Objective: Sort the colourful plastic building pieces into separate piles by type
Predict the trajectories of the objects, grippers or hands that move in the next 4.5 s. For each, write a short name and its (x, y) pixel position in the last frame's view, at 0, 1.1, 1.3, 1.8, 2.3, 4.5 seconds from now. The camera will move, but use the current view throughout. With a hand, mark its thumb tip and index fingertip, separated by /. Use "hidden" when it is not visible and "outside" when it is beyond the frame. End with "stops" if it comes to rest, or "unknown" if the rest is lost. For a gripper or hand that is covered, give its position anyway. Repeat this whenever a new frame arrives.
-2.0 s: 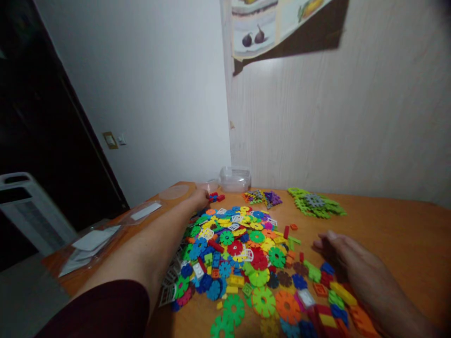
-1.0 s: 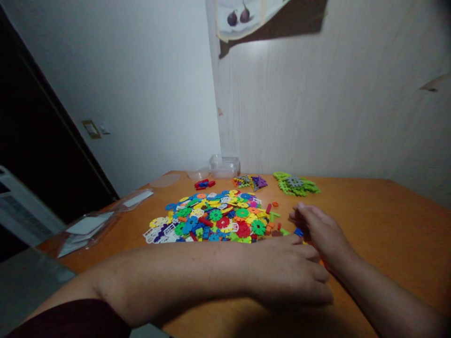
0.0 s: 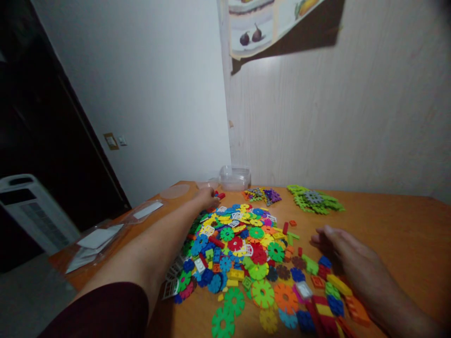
long yellow brick: (339, 284) (339, 284) (339, 284) (339, 284) (324, 271) hidden
left hand: (226, 198)/(217, 198) (164, 204)/(168, 215) (166, 205)/(171, 214) (169, 203)/(174, 215) (169, 204)/(175, 215) (173, 208)/(176, 220)
right hand: (324, 228)/(316, 235) (326, 229)/(319, 233) (325, 231)/(321, 235) (340, 291)/(341, 283) (325, 281)/(330, 288) (216, 203)/(221, 202)

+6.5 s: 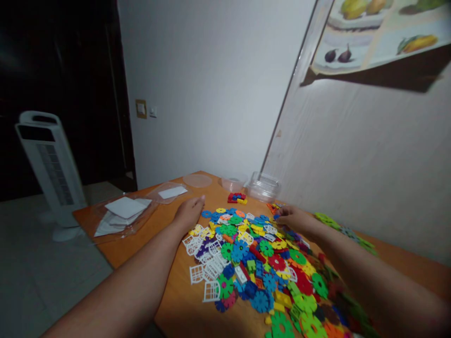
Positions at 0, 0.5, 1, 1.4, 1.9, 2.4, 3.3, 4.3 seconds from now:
lime green brick: hidden hidden (356, 307) (349, 296) (340, 282) (289, 240) (237, 197) (240, 199)
right hand: (274, 223)/(278, 220) (279, 213)/(281, 209) unknown

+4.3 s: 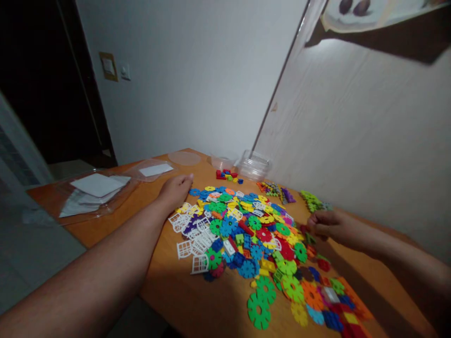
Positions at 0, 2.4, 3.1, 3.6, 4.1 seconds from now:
right hand: (305, 229)/(314, 232) (231, 177)/(237, 179) (318, 239)/(324, 240) (317, 252)/(331, 254) (317, 244)/(327, 244)

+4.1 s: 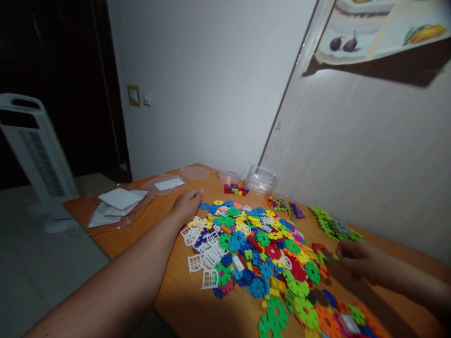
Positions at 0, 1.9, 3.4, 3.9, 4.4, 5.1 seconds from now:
orange brick: outside outside (244, 189) (242, 185) stops
red and yellow brick cluster: outside outside outside outside outside (351, 329)
right hand: (331, 265)/(343, 265) (361, 304)/(375, 317) (244, 180)/(244, 183) (260, 199)/(263, 197) (356, 269)/(358, 278) outside/(352, 329)

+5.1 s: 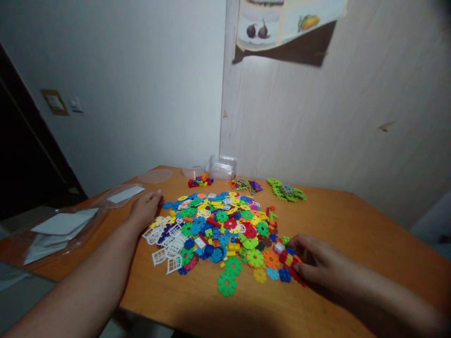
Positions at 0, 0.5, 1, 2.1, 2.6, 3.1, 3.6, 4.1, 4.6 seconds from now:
red and yellow brick cluster: (289, 260) (285, 257) (285, 257) (289, 244) (193, 181) (196, 185) (200, 184) stops
left hand: (163, 192)/(163, 202) (164, 192)/(162, 203) (189, 188)/(188, 188) (288, 252)/(278, 243) (190, 187)/(187, 186) (189, 193)/(189, 190) (193, 190)/(192, 189) (214, 181)/(214, 182) (304, 279)/(302, 274)
right hand: (297, 268)/(291, 260) (290, 226)/(290, 230) (280, 216)/(283, 226) (276, 218)/(278, 227) (277, 217)/(281, 228) (277, 218)/(281, 229) (277, 218)/(281, 228) stops

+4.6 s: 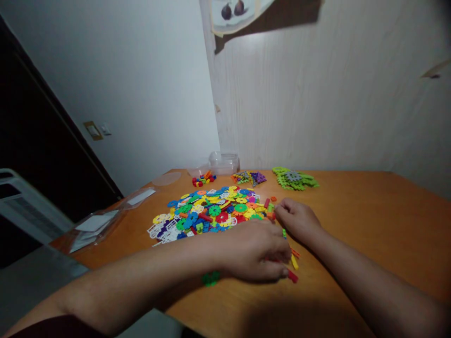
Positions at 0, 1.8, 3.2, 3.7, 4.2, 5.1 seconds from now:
long red brick: (290, 273) (194, 180) hidden hidden hidden hidden
square blue brick: (273, 271) (273, 271) (199, 178) hidden hidden hidden
dark blue brick: (282, 243) (282, 243) (282, 243) (282, 243) (282, 243) (259, 201)
left hand: (289, 276)/(290, 270) (200, 175)/(197, 176) (204, 172)/(202, 174) unknown

